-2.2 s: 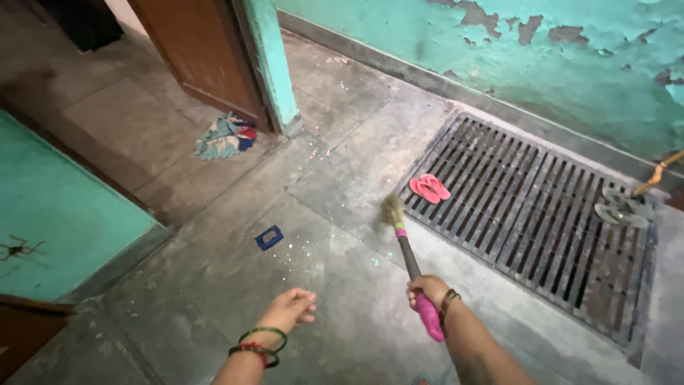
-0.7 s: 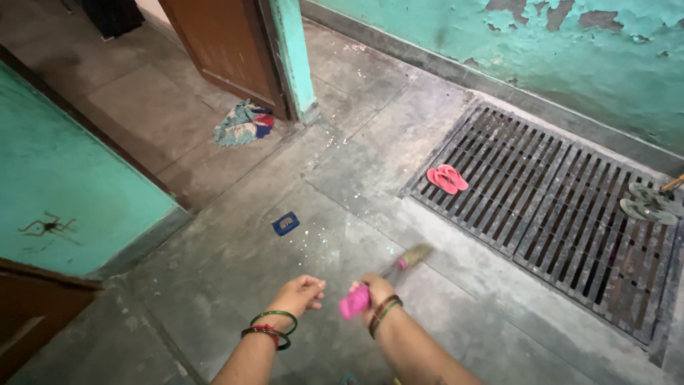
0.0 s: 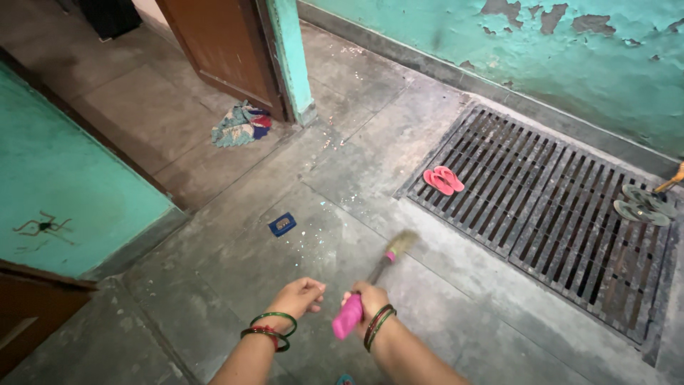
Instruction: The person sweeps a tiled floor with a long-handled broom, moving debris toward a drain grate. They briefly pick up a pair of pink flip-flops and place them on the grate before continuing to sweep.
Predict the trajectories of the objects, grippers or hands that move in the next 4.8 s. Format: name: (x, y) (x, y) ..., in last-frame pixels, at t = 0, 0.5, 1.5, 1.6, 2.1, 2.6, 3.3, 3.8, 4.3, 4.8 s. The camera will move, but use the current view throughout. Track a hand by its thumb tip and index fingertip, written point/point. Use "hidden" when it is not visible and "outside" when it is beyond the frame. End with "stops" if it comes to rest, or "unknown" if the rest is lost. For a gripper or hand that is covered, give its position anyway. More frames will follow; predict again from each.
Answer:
grass broom with pink handle: (377, 273) (377, 265) (364, 291) (355, 287) (372, 267) (375, 268) (391, 251) (400, 283) (438, 249) (428, 273)
left hand: (323, 287)/(322, 290) (322, 291)/(321, 294) (322, 292)/(322, 295) (321, 294)/(322, 295) (320, 289)/(320, 292) (333, 289)/(332, 293) (334, 259)/(336, 263) (350, 250)/(351, 255) (358, 252)/(358, 256) (344, 242)/(343, 248)
right hand: (354, 284)/(353, 287) (363, 287)/(364, 290) (332, 289)/(327, 291) (326, 287)/(321, 288) (349, 283)/(348, 286) (366, 284)/(367, 287) (410, 289)/(410, 278) (455, 287)/(454, 270) (473, 265)/(477, 256) (478, 277)/(474, 264)

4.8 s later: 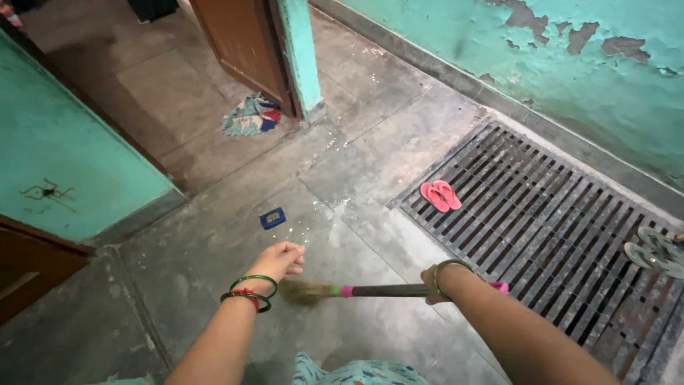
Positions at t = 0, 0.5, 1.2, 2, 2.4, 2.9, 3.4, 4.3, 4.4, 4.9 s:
grass broom with pink handle: (383, 291) (382, 262) (373, 251) (342, 242) (302, 270) (344, 228) (306, 255) (323, 248) (336, 235) (271, 227)
left hand: (300, 249)/(301, 254) (295, 249)/(296, 254) (297, 231)/(296, 237) (272, 202)/(273, 208) (270, 202)/(271, 208) (264, 201)/(265, 208) (261, 196)/(263, 202) (252, 200)/(254, 205) (246, 201)/(248, 207) (242, 196)/(245, 201)
right hand: (431, 304)/(432, 289) (430, 284)/(430, 273) (408, 280)/(412, 266) (374, 276)/(383, 265) (345, 289)/(353, 279) (370, 262)/(382, 250) (338, 277)/(346, 263) (354, 268)/(364, 258) (365, 257)/(373, 249) (307, 249)/(316, 238)

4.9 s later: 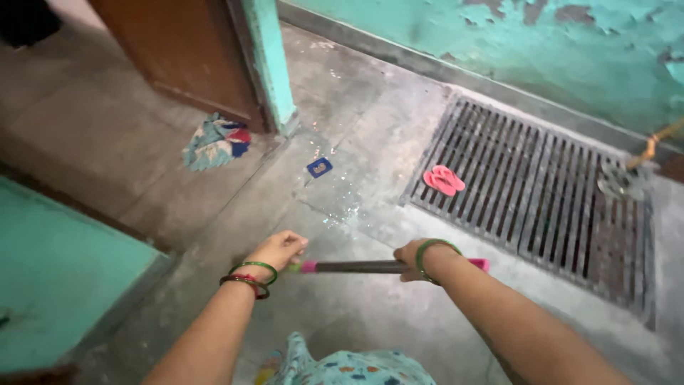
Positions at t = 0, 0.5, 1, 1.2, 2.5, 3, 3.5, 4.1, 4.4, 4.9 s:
grass broom with pink handle: (351, 267) (301, 305) (335, 266) (300, 281) (291, 275) (260, 265) (233, 262) (231, 262) (232, 254) (220, 255)
left hand: (304, 242)/(303, 245) (251, 226)/(252, 230) (249, 224)/(252, 228) (246, 224)/(248, 228) (206, 225)/(210, 230) (195, 223)/(200, 229) (128, 244)/(137, 250) (181, 244)/(186, 248) (133, 247)/(141, 250) (131, 244)/(140, 249)
right hand: (404, 281)/(403, 265) (352, 316)/(356, 299) (370, 300)/(381, 286) (345, 310)/(354, 295) (326, 296)/(337, 287) (302, 280)/(310, 265) (264, 272)/(274, 266) (274, 286)/(276, 273) (266, 279)/(267, 263) (258, 270)/(258, 258)

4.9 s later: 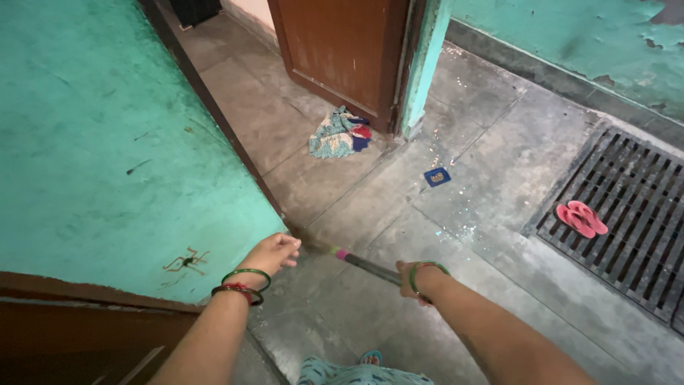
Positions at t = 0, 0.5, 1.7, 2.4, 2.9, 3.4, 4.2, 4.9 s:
grass broom with pink handle: (368, 266) (371, 265) (395, 267) (427, 284) (473, 276) (498, 302) (542, 311) (456, 283)
left hand: (296, 242)/(296, 246) (296, 235)/(295, 239) (322, 232)/(323, 235) (362, 227)/(360, 231) (377, 236)/(373, 240) (407, 237)/(401, 240) (422, 235)/(416, 238) (386, 186)/(383, 190)
right hand: (409, 291)/(402, 277) (410, 290)/(407, 276) (430, 301)/(435, 293) (475, 325)/(479, 316) (519, 328)/(526, 318) (545, 349)/(549, 335) (600, 362)/(601, 350) (489, 327)/(500, 322)

